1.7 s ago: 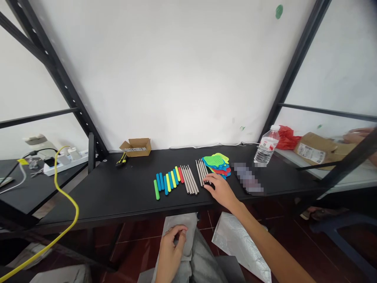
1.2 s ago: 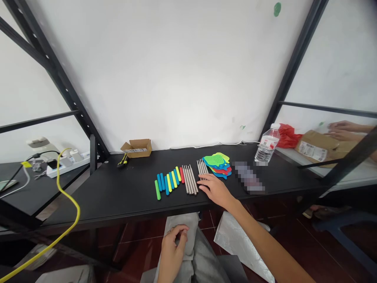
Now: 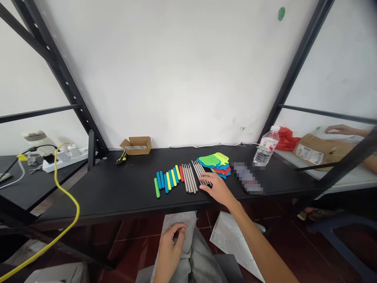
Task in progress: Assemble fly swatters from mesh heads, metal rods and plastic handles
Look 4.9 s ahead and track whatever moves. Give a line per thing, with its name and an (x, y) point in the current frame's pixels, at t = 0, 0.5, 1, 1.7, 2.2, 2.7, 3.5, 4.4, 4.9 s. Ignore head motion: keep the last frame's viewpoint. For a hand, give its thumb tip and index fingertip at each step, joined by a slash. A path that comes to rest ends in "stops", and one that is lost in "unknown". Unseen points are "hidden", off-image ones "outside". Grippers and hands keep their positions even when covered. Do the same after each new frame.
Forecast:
metal rod: (203, 171) (203, 170) (203, 171) (203, 171) (203, 170) (203, 172) (202, 177) (204, 178) (205, 179)
left hand: (185, 229)/(187, 226) (185, 229)/(188, 225) (185, 229)/(188, 226) (188, 227)/(191, 226) (179, 180)/(180, 179) (179, 182)/(178, 170) (182, 175)/(178, 174) (179, 172)/(176, 173) (179, 173)/(176, 173)
right hand: (202, 186)/(199, 180) (202, 185)/(199, 180) (203, 184)/(200, 180) (204, 184)/(201, 178) (204, 181)/(202, 176) (204, 179)/(202, 174) (200, 177)/(201, 176) (203, 178)/(203, 181) (204, 174)/(202, 176)

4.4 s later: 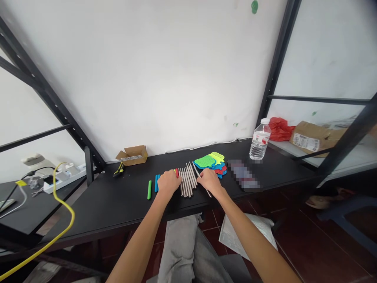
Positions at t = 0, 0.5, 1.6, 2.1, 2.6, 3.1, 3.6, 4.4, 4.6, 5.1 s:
red plastic handle: (177, 173) (177, 173) (179, 170) (179, 177) (178, 184) (178, 183) (178, 182) (181, 182) (179, 180) (178, 182)
metal rod: (202, 180) (203, 181) (204, 183) (203, 182) (202, 179) (202, 174) (201, 174) (201, 174) (197, 172) (196, 177)
left hand: (177, 177)/(174, 178) (177, 178)/(174, 179) (177, 175)/(175, 178) (177, 182)/(178, 175) (174, 185)/(178, 184) (174, 184)/(179, 182) (176, 184)/(180, 181) stops
right hand: (201, 180)/(202, 183) (201, 176)/(200, 178) (201, 175)/(199, 177) (203, 172)/(203, 177) (206, 171)/(205, 176) (210, 169)/(209, 171) (209, 169)/(208, 170) (201, 175)/(197, 176) (205, 171)/(203, 170) (202, 175)/(202, 176)

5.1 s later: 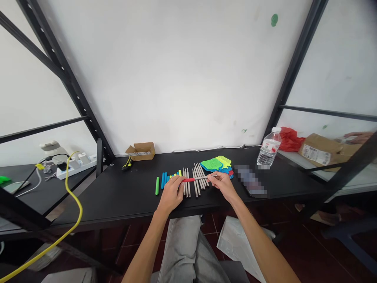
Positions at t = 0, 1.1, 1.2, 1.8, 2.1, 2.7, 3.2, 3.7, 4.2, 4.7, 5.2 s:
metal rod: (203, 178) (201, 177) (200, 178) (196, 172) (195, 172) (195, 172) (195, 172) (197, 172) (199, 176) stops
red mesh swatter head: (231, 173) (231, 173) (231, 173) (231, 173) (223, 175) (221, 178) (226, 169) (224, 164) (224, 168) stops
right hand: (209, 176)/(208, 178) (211, 173)/(207, 182) (211, 174)/(207, 182) (228, 165)/(227, 164) (219, 175)/(229, 166) (219, 181)/(230, 180) (231, 178)/(229, 183) (215, 168)/(216, 166) (214, 172)/(215, 170) (214, 172)/(215, 170) (213, 173)/(212, 171)

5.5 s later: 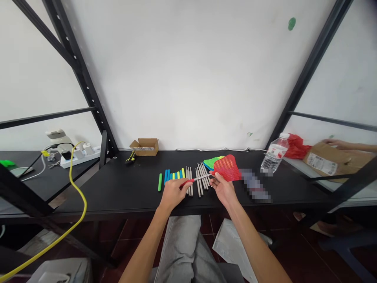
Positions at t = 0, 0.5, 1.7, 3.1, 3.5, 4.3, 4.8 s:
red plastic handle: (188, 182) (189, 182) (190, 182) hidden (139, 192) stops
metal rod: (202, 177) (203, 176) (203, 177) (147, 175) stops
red mesh swatter head: (227, 168) (226, 168) (225, 169) (150, 163) stops
metal rod: hidden hidden hidden (208, 174) (208, 174) (210, 173) (218, 166)
left hand: (191, 183)/(192, 182) (192, 184)/(193, 180) (192, 184)/(193, 182) (145, 184)/(143, 180) (163, 182)/(160, 180) (162, 185)/(163, 179) (159, 184)/(158, 175)
right hand: (216, 174)/(215, 173) (215, 173)/(215, 173) (219, 171)/(217, 170) (217, 172)/(212, 171) (216, 173)/(212, 172) (213, 180)/(214, 184) (211, 171)/(211, 172)

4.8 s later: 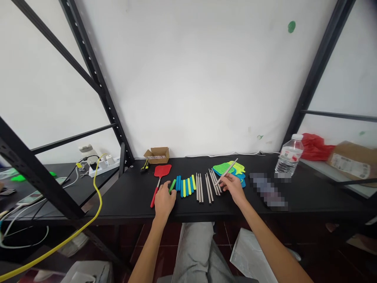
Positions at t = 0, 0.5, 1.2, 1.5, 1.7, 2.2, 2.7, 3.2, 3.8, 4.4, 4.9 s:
green plastic handle: (172, 186) (196, 179) (201, 182) (202, 182) (203, 183) (204, 184) (199, 182) (198, 184) (198, 184) (194, 181) (195, 182)
metal rod: (227, 172) (229, 177) (227, 178) (226, 178) (225, 178) (223, 181) (214, 179) (212, 181) (212, 182) (210, 174) (210, 175)
left hand: (171, 190)/(170, 182) (190, 184)/(195, 179) (195, 186)/(202, 182) (196, 186)/(203, 181) (196, 187)/(204, 181) (200, 188)/(206, 182) (197, 186)/(203, 180) (200, 185)/(204, 182) (200, 186)/(204, 183) (196, 182)/(199, 181) (197, 183)/(199, 181)
right hand: (221, 177)/(221, 178) (225, 175)/(219, 176) (225, 176)/(224, 179) (223, 176)/(221, 179) (220, 178)/(218, 181) (216, 182)/(213, 181) (223, 176)/(220, 176) (222, 178)/(222, 182) (221, 178)/(223, 186) (227, 167)/(230, 167) (225, 171)/(233, 170)

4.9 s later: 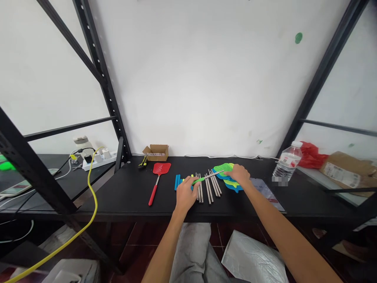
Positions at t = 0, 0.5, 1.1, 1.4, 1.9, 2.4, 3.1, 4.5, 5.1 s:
green plastic handle: (198, 181) (197, 180) (198, 180) (198, 181) (200, 182) (197, 183) (196, 185) (201, 187) (202, 189)
metal rod: (213, 175) (213, 175) (214, 173) (214, 174) (217, 177) (214, 179) (211, 180) (215, 182) (216, 183)
green mesh swatter head: (224, 168) (226, 165) (234, 159) (240, 171) (241, 173) (238, 173) (237, 172) (240, 173) (237, 175)
left hand: (198, 182)/(200, 181) (199, 182)/(200, 181) (198, 182)/(200, 180) (198, 182)/(200, 181) (200, 184)/(202, 183) (196, 184)/(198, 182) (198, 184)/(199, 184) (204, 187)/(207, 188) (206, 189)/(208, 187)
right hand: (225, 172)/(233, 172) (227, 172)/(235, 170) (231, 164)/(231, 166) (232, 173)/(232, 174) (232, 175)/(232, 175) (228, 177)/(227, 177) (227, 177)/(225, 178) stops

